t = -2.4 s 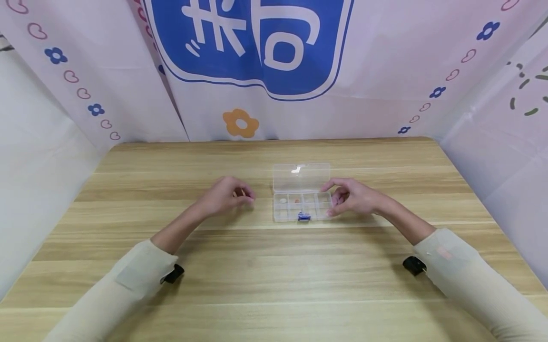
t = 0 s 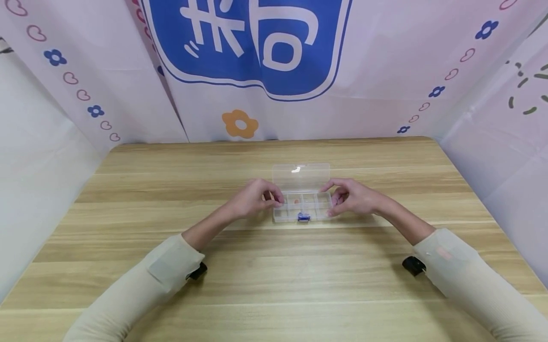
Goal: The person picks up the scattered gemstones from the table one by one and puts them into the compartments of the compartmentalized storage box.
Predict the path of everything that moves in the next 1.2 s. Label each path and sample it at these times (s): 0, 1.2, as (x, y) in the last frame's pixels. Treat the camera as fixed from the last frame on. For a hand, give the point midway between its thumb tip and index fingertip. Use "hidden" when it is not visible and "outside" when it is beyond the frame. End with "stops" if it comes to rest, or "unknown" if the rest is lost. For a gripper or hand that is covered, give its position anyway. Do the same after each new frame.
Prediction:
left hand: (274, 205) (252, 203)

